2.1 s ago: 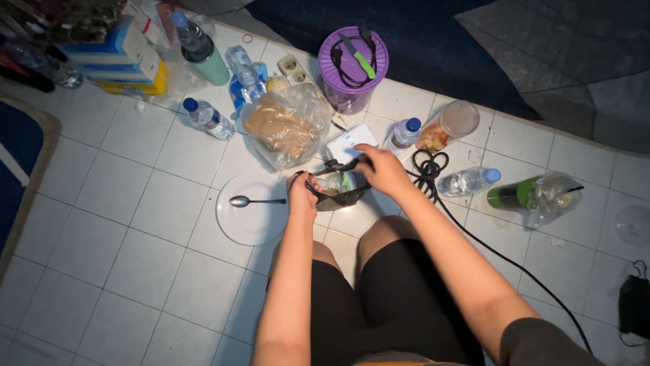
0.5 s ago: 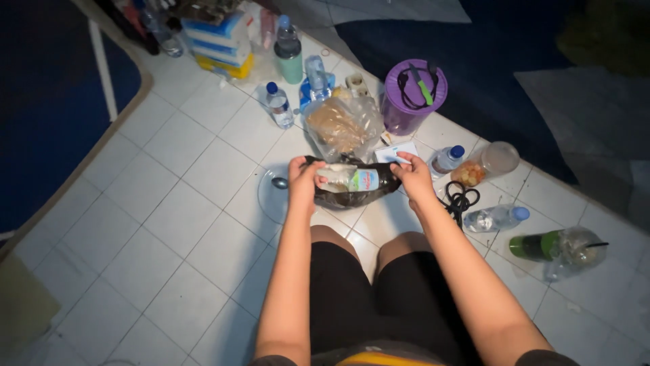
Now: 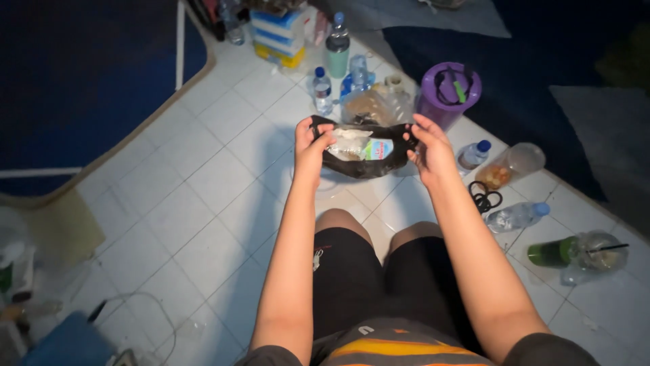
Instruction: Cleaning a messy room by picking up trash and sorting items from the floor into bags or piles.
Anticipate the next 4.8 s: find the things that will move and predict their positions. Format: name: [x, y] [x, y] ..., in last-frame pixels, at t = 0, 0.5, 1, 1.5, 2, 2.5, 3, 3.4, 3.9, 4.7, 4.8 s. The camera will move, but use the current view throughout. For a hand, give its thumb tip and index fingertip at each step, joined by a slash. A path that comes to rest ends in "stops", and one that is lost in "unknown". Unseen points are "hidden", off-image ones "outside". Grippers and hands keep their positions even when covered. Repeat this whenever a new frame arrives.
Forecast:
black plastic trash bag: [363, 150] [346, 164] [335, 158] [343, 156] [366, 133] [601, 233] outside outside outside outside outside
left hand: [328, 133]/[315, 118] [315, 155]/[299, 141] [313, 156]/[291, 148] [334, 175]/[303, 166] [334, 152]/[298, 129] [511, 205]/[494, 173] outside outside outside outside outside
right hand: [415, 128]/[414, 116] [394, 139]/[393, 126] [371, 135]/[375, 124] [377, 128]/[382, 118] [442, 101]/[453, 83] outside outside outside outside outside outside

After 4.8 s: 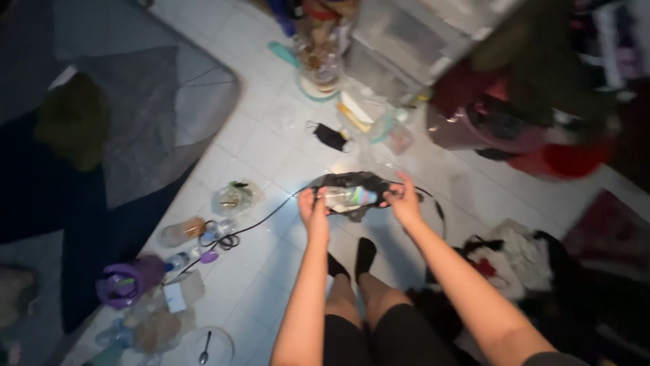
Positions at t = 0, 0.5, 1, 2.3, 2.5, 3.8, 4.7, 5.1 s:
black plastic trash bag: [348, 195] [344, 177] [345, 188] [331, 185] [330, 183] [320, 186] [319, 186] [325, 178]
black face mask: [330, 136] [330, 136] hidden [373, 156] [322, 176] [309, 189] [311, 185] hidden
clear round plastic lid: [287, 121] [287, 121] [287, 121] [287, 121] [287, 121] [287, 121] [315, 169] hidden
left hand: [323, 194]/[313, 189] [320, 185]/[313, 186] [317, 180]/[315, 180] [308, 181]/[305, 179] [301, 182]/[304, 179] [293, 184]/[293, 183] [285, 178]/[297, 174] [298, 169]/[310, 167]
right hand: [385, 195]/[395, 172] [367, 166]/[373, 146] [371, 168]/[373, 159] [363, 167]/[363, 162] [322, 187]/[319, 186] [335, 170]/[329, 155] [330, 168]/[327, 168] [319, 171]/[315, 169]

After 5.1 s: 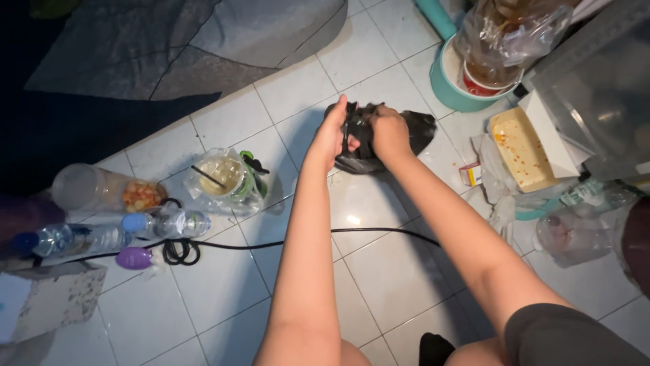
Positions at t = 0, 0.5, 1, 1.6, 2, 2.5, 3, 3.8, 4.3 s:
black plastic trash bag: [381, 137] [384, 143] [394, 148] [485, 194] [463, 196] [482, 216] [472, 206] [449, 215] [446, 210]
clear plastic cup: [571, 234] [571, 234] [571, 234] [571, 234] [571, 234] [571, 234] [608, 247] [587, 245] [511, 207]
left hand: [345, 97]/[363, 111] [334, 99]/[355, 105] [364, 97]/[386, 107] [496, 119]/[499, 133] [503, 133]/[474, 142] [476, 150]/[477, 167] [457, 144]/[463, 156] [440, 191]/[441, 154] [431, 169]/[431, 170]
right hand: [372, 125]/[368, 119] [346, 194]/[338, 188] [401, 124]/[409, 112] [539, 248]/[538, 243] [575, 256]/[577, 250] [539, 250]/[545, 263] [557, 237]/[548, 239] [516, 220]/[511, 222] [477, 218]/[489, 220]

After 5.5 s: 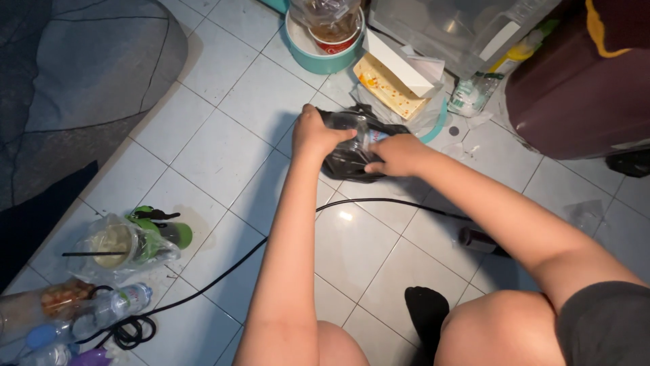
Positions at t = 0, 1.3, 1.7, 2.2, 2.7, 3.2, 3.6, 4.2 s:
black plastic trash bag: [355, 147] [353, 160] [334, 165] [322, 144] [322, 144] [322, 144] [322, 144] [331, 168]
clear plastic cup: [345, 142] [342, 159] [326, 165] [313, 153] stops
crumpled white tissue: [405, 172] [405, 172] [405, 172] [405, 172] [405, 172] [405, 172] [415, 82] [342, 166]
left hand: [355, 134]/[316, 117] [330, 136]/[303, 127] [322, 128]/[298, 115] [419, 171]/[417, 157] [406, 164]/[398, 148] [429, 150]/[430, 131] [387, 98]/[383, 87] [325, 155]/[319, 139]
right hand: [367, 168]/[376, 154] [432, 167]/[432, 165] [445, 159]/[446, 158] [436, 141]/[433, 125] [415, 105]/[408, 102] [417, 115]/[418, 110] [391, 97]/[393, 97] [348, 152]/[344, 144]

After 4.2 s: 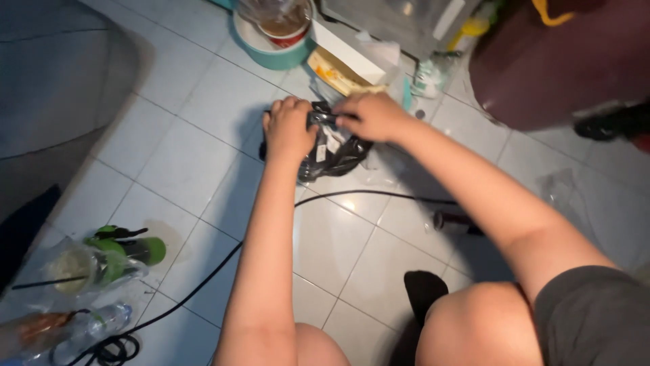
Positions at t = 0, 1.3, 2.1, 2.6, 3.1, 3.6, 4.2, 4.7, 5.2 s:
black plastic trash bag: [325, 145] [322, 140] [362, 143] [363, 141] [369, 133] [360, 137] [364, 124] [374, 129] [374, 127]
clear plastic cup: [305, 128] [305, 128] [346, 149] [344, 146] hidden hidden hidden hidden hidden
crumpled white tissue: [330, 140] hidden [388, 111] stops
large clear plastic wrapper: hidden [410, 98] [466, 56] [439, 63] [354, 129] [361, 144] [355, 131] [367, 135] [358, 124]
left hand: [318, 131]/[312, 113] [398, 90]/[392, 75] [328, 127]/[308, 126] [323, 115]/[316, 121] [324, 100]/[327, 107] [337, 110]/[331, 94] [338, 97]/[325, 79] [345, 109]/[334, 82] [354, 95]/[333, 84]
right hand: [342, 128]/[339, 119] [412, 93]/[425, 61] [474, 52]/[481, 49] [447, 42]/[476, 17] [334, 132]/[332, 122] [330, 119]/[334, 117] [369, 133]/[364, 130] [363, 99]/[358, 98] [370, 148]/[354, 134]

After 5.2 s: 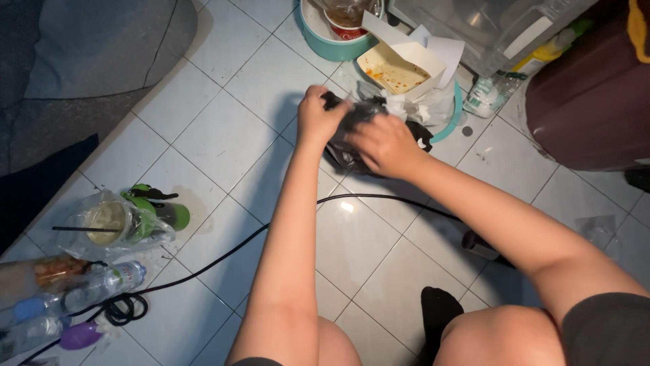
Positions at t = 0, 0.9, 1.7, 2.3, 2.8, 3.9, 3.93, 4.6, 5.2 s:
black plastic trash bag: [368, 140] [361, 150] [311, 137] stops
large clear plastic wrapper: [350, 137] hidden [292, 146] stops
small clear plastic packet: [595, 232] [595, 232] [595, 232] [595, 232] [535, 64] [599, 66] [613, 61] [633, 7] [494, 35]
spray bottle with white trigger: [481, 246] [481, 246] [481, 246] [481, 246] [481, 246] [515, 59] [520, 58] [529, 53] [480, 82]
left hand: [346, 101]/[325, 89] [332, 117]/[327, 97] [401, 97]/[387, 63] [422, 102]/[412, 71] [441, 135]/[441, 119] [475, 89]/[454, 57] [476, 90]/[458, 56] [476, 81]/[461, 52] [445, 120]/[431, 55]
right hand: [363, 160]/[346, 145] [332, 145]/[332, 131] [403, 103]/[409, 82] [530, 101]/[531, 93] [468, 123]/[477, 100] [473, 82]/[468, 77] [476, 76]/[469, 71] [494, 38]/[483, 29] [434, 104]/[425, 87]

